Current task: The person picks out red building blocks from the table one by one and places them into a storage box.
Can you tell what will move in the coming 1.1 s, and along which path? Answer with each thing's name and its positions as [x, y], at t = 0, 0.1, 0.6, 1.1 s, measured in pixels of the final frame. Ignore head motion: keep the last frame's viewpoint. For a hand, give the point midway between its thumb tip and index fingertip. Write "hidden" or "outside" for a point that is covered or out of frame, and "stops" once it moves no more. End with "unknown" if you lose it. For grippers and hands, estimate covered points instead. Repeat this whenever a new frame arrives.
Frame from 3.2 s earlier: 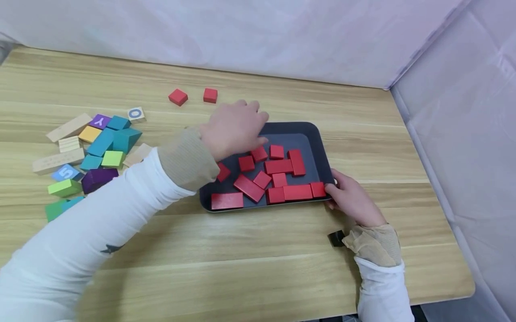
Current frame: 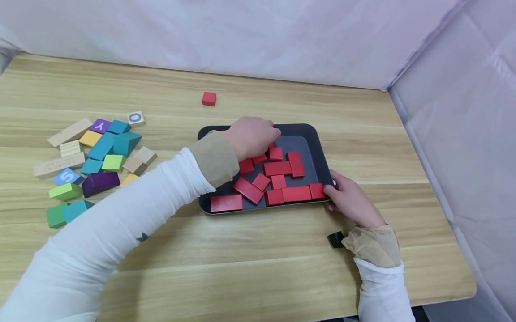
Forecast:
left hand: [269, 143] [268, 145] [270, 149] [243, 127]

